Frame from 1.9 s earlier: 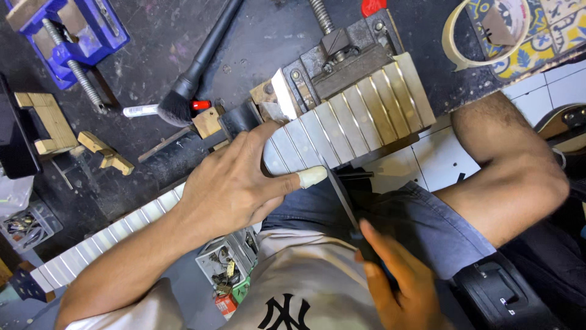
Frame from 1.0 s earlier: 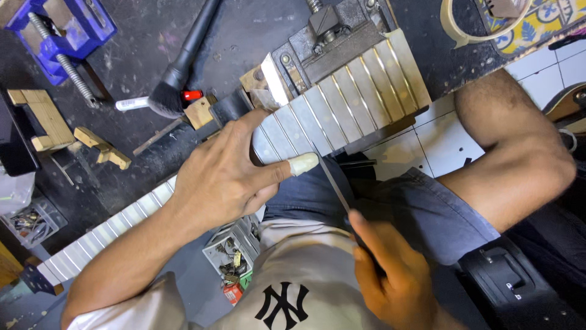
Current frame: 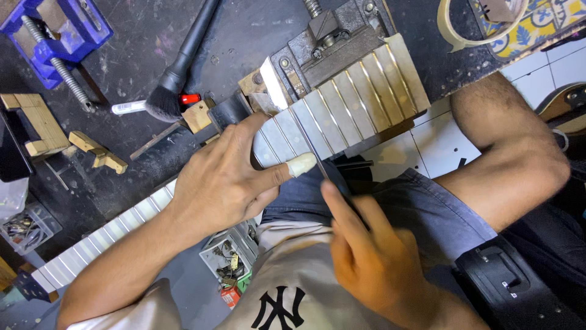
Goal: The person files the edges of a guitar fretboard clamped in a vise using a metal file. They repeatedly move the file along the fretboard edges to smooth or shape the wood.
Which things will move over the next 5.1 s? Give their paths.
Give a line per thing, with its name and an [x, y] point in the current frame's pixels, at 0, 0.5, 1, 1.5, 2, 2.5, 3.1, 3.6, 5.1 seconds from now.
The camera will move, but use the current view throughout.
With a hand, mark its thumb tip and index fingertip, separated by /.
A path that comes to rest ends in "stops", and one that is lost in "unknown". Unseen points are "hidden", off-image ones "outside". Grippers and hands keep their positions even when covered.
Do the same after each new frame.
metal file with black and blue handle: [325, 177] [315, 157] [326, 176] [349, 208] [348, 217] [340, 200] [352, 220] [323, 172] [337, 192]
left hand: [285, 175]/[298, 158] [279, 171]/[286, 156] [277, 170]/[293, 148] [279, 175]/[289, 154] [283, 178]/[284, 168] [281, 178]/[287, 161] [280, 181]/[290, 164] [284, 173]/[287, 164] [280, 175]/[291, 128]
right hand: [338, 225]/[327, 186] [335, 202]/[316, 164] [346, 225]/[332, 188] [367, 251]/[359, 213] [363, 256]/[358, 222] [357, 241]/[345, 207] [362, 254]/[362, 226] [338, 213]/[326, 183] [353, 237]/[346, 201]

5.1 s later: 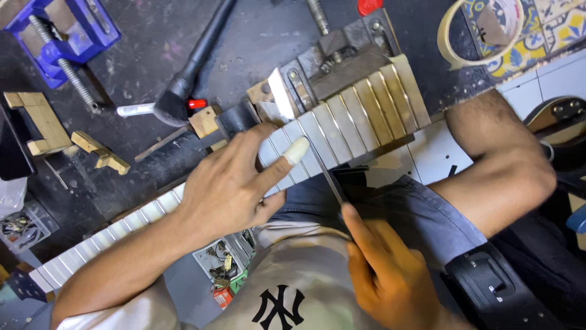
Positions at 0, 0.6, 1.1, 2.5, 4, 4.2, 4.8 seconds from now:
metal file with black and blue handle: [341, 201] [321, 166] [326, 170] [339, 202] [348, 223] [330, 177] [336, 196]
left hand: [285, 182]/[298, 139] [285, 191]/[298, 143] [282, 182]/[290, 167] [291, 187]/[303, 178] [299, 181]/[260, 195] [289, 185]/[295, 172] [285, 188]/[300, 169]
right hand: [354, 243]/[349, 210] [336, 209]/[326, 171] [344, 210]/[335, 167] [354, 237]/[350, 204] [359, 257]/[358, 226] [348, 217]/[339, 177] [350, 235]/[345, 205]

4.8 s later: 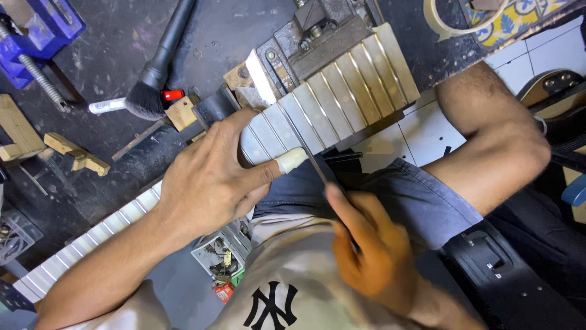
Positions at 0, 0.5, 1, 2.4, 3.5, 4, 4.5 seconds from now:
metal file with black and blue handle: [325, 182] [342, 207] [344, 211] [319, 178] [306, 152] [312, 171] [323, 196]
left hand: [272, 178]/[285, 156] [267, 170]/[288, 158] [276, 173]/[274, 165] [271, 176]/[277, 143] [269, 177]/[271, 152] [266, 172]/[287, 141] [272, 170]/[287, 136]
right hand: [342, 222]/[335, 190] [362, 246]/[354, 204] [363, 248]/[358, 213] [328, 220]/[328, 185] [314, 196]/[317, 154] [325, 213]/[319, 174] [333, 236]/[336, 200]

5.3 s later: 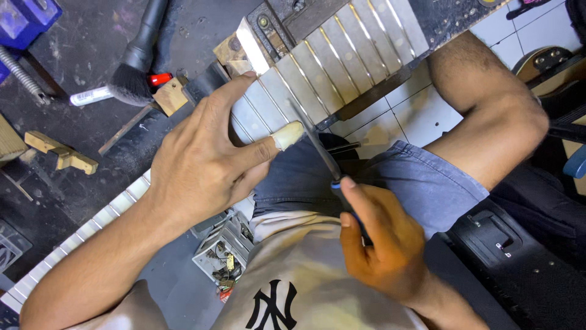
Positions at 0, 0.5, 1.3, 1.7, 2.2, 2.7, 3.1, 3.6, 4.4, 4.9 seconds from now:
metal file with black and blue handle: [335, 176] [328, 152] [323, 146] [318, 138] [306, 121] [344, 178] [331, 160] [335, 167] [336, 171] [342, 171]
left hand: [271, 151]/[273, 136] [274, 142]/[274, 125] [276, 142]/[281, 113] [279, 142]/[263, 132] [276, 151]/[272, 125] [274, 143]/[263, 134] [277, 148]/[266, 134] [276, 147]/[269, 129] [274, 159]/[282, 104] [276, 151]/[278, 135]
right hand: [350, 214]/[349, 183] [344, 191]/[331, 162] [344, 187]/[331, 155] [343, 184]/[323, 146] [330, 166]/[312, 127] [360, 214]/[355, 186] [349, 200]/[343, 164] [351, 205]/[344, 173] [353, 215]/[334, 181] [357, 212]/[358, 181]

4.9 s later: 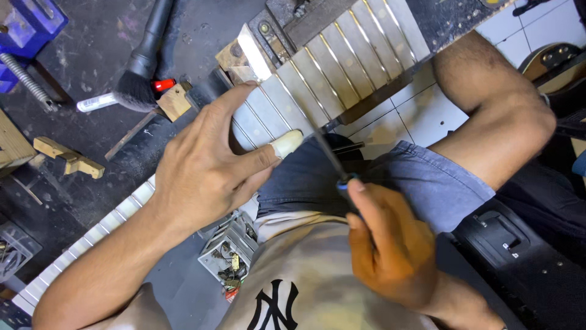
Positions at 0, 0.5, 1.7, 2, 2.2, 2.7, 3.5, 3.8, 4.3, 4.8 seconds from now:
metal file with black and blue handle: [342, 176] [339, 175] [341, 174] [318, 140] [345, 182] [348, 191] [354, 191] [319, 133] [324, 132] [324, 145]
left hand: [276, 156]/[278, 140] [272, 150]/[292, 125] [276, 144]/[280, 116] [275, 146]/[288, 117] [275, 148]/[290, 119] [274, 148]/[281, 122] [273, 144]/[298, 121] [271, 151]/[288, 109] [274, 146]/[294, 131] [279, 144]/[285, 125]
right hand: [357, 217]/[358, 186] [345, 214]/[348, 185] [354, 211]/[352, 179] [334, 186]/[321, 152] [359, 223]/[347, 192] [359, 227]/[354, 198] [380, 223]/[369, 190] [344, 169]/[334, 128] [357, 162]/[340, 126] [348, 177]/[335, 142]

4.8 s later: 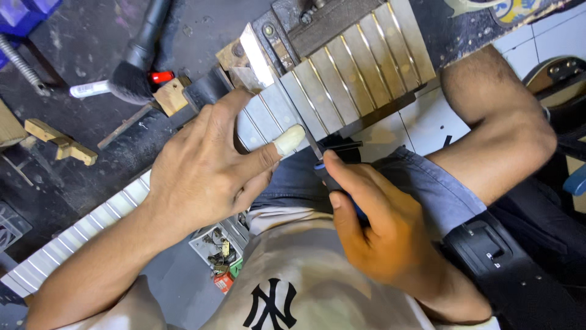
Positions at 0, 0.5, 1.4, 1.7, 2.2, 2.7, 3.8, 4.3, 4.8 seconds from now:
metal file with black and blue handle: [320, 159] [331, 155] [319, 156] [348, 196] [326, 162] [316, 145] [337, 183] [335, 180] [325, 163]
left hand: [275, 154]/[281, 136] [274, 164]/[277, 161] [270, 160]/[284, 115] [273, 152]/[273, 123] [273, 163]/[272, 111] [272, 161]/[280, 112] [274, 164]/[279, 111] [272, 166]/[272, 112] [270, 165]/[276, 107]
right hand: [341, 194]/[330, 158] [359, 187]/[344, 150] [340, 193]/[322, 150] [369, 227]/[358, 193] [348, 203]/[335, 162] [339, 195]/[324, 145] [357, 227]/[349, 185] [353, 220]/[343, 183] [349, 204]/[331, 168]

